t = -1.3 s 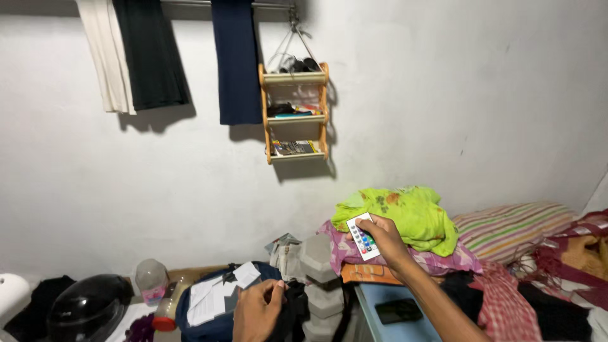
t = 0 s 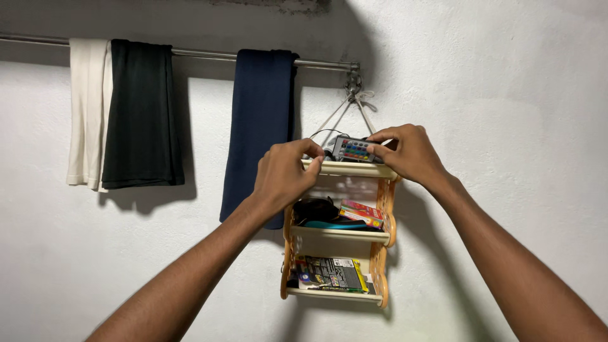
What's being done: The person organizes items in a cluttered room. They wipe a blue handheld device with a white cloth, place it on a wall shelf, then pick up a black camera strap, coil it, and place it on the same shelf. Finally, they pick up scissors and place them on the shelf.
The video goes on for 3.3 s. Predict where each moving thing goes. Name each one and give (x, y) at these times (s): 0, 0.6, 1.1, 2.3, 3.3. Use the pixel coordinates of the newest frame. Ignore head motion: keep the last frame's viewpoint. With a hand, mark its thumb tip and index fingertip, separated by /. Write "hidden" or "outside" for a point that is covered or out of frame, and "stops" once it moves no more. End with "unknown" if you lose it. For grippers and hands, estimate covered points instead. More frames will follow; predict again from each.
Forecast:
small remote control with colored buttons: (357, 150) (359, 154) (371, 164) (367, 209) hidden
left hand: (316, 161)/(319, 157) (314, 173)/(319, 162) (313, 177)/(316, 163) outside unknown
right hand: (370, 151)/(369, 144) (374, 152)/(369, 148) (371, 168)/(370, 158) outside unknown

